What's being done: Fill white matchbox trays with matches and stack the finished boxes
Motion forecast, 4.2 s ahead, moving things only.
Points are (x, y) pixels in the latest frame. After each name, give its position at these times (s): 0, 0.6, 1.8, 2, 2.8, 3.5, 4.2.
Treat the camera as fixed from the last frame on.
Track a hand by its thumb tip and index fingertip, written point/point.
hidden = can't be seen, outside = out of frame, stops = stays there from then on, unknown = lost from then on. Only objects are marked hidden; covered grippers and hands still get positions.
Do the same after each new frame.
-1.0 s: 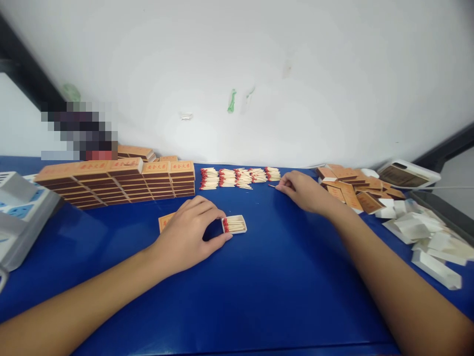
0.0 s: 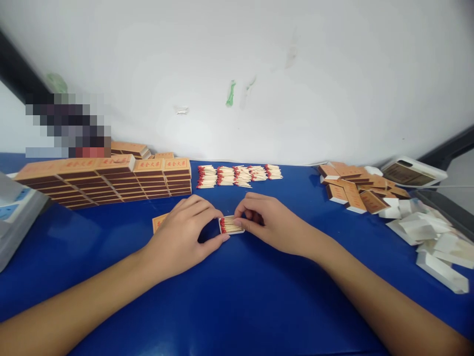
red-tipped match: hidden hidden hidden (279, 182) (232, 225) hidden hidden
right hand: (237, 218)/(237, 223) (277, 180)/(279, 185) (259, 192)/(259, 196) (283, 182)/(281, 184) (238, 221)/(237, 230) (283, 182)/(281, 185) (241, 209)/(237, 214)

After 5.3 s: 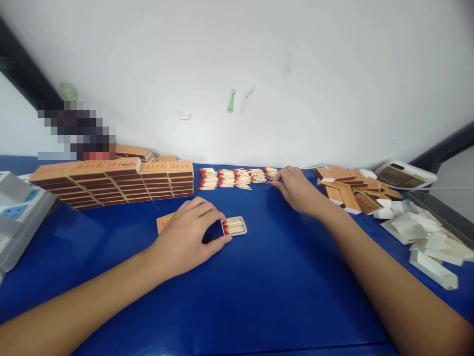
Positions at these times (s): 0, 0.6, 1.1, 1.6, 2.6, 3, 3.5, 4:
red-tipped match: (272, 181) (232, 222) hidden hidden hidden hidden hidden hidden
red-tipped match: hidden hidden hidden (271, 186) (233, 227) hidden hidden hidden
red-tipped match: hidden hidden hidden hidden hidden (274, 179) (273, 184) (231, 227)
right hand: (274, 181)/(275, 184) (238, 217)/(236, 223) (246, 207)/(243, 212) (272, 185)/(276, 190) (242, 226)/(235, 230) (280, 179)/(277, 180) (278, 183)/(278, 186) (232, 229)/(237, 236)

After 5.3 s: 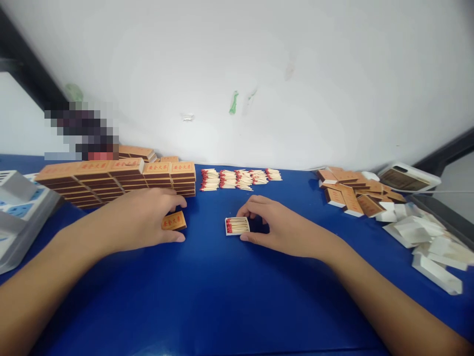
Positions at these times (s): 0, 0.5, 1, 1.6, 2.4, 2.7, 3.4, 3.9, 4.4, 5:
white matchbox tray full of matches: (237, 225) (233, 220) (233, 222) (229, 218) hidden hidden hidden hidden hidden hidden
orange matchbox sleeve: (173, 222) (203, 220) (208, 223) (213, 218) (211, 208) (211, 208) (154, 165) stops
left hand: (182, 234)/(185, 208) (210, 230)/(213, 218) (216, 236)/(221, 220) (224, 238)/(224, 203) (227, 220)/(216, 189) (225, 220)/(218, 190) (166, 170)/(170, 151) (165, 178)/(162, 143) (218, 213)/(222, 211) (219, 227)/(216, 226)
right hand: (244, 236)/(240, 224) (240, 231)/(233, 217) (239, 233)/(231, 218) (232, 232)/(229, 213) (224, 240)/(220, 193) (225, 239)/(222, 191) (244, 207)/(230, 189) (248, 202)/(235, 194) (339, 185)/(349, 191) (416, 230)/(426, 228)

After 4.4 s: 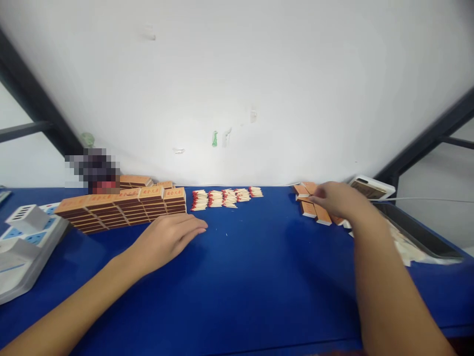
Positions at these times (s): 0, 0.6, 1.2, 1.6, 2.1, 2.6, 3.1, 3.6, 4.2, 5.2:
white matchbox tray: hidden (379, 233) (317, 208) (214, 246) (217, 253) (220, 253) (214, 239) stops
red-tipped match: hidden hidden hidden hidden hidden (255, 202) (228, 224) (229, 226) (228, 226) (213, 243)
left hand: (203, 232)/(208, 229) (205, 244)/(204, 243) (208, 246)/(208, 244) (215, 265)/(215, 238) (210, 262)/(212, 245) (213, 259)/(212, 248) (209, 246)/(205, 237) stops
right hand: (310, 200)/(317, 205) (374, 236)/(385, 234) (324, 204)/(317, 198) (228, 215)/(223, 215) (258, 198)/(259, 200) (258, 200)/(260, 203) (233, 222)/(235, 225) (234, 224)/(238, 227) (235, 225)/(239, 227) (223, 242)/(224, 246)

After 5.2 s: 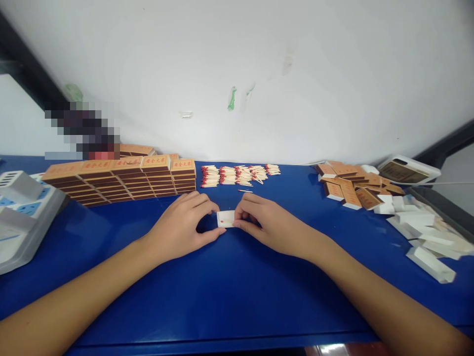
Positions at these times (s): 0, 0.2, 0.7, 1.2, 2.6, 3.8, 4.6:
red-tipped match: (246, 192) (246, 192) (246, 192) (246, 192) (246, 192) (232, 210) (229, 225)
right hand: (238, 221)/(239, 225) (238, 220)/(237, 224) (251, 206)/(254, 211) (243, 207)/(254, 212) (245, 210)/(249, 214) (240, 207)/(242, 211) (236, 227)/(239, 230)

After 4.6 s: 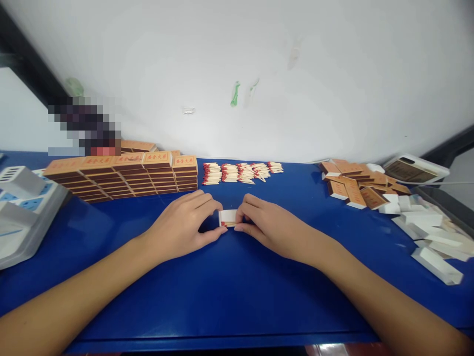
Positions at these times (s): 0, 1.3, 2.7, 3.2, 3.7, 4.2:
red-tipped match: hidden hidden (280, 173) (277, 176) (231, 212) (230, 220)
right hand: (237, 225)/(241, 228) (239, 218)/(236, 220) (283, 172)/(284, 175) (283, 175)/(283, 178) (242, 209)/(241, 215) (237, 214)/(235, 219)

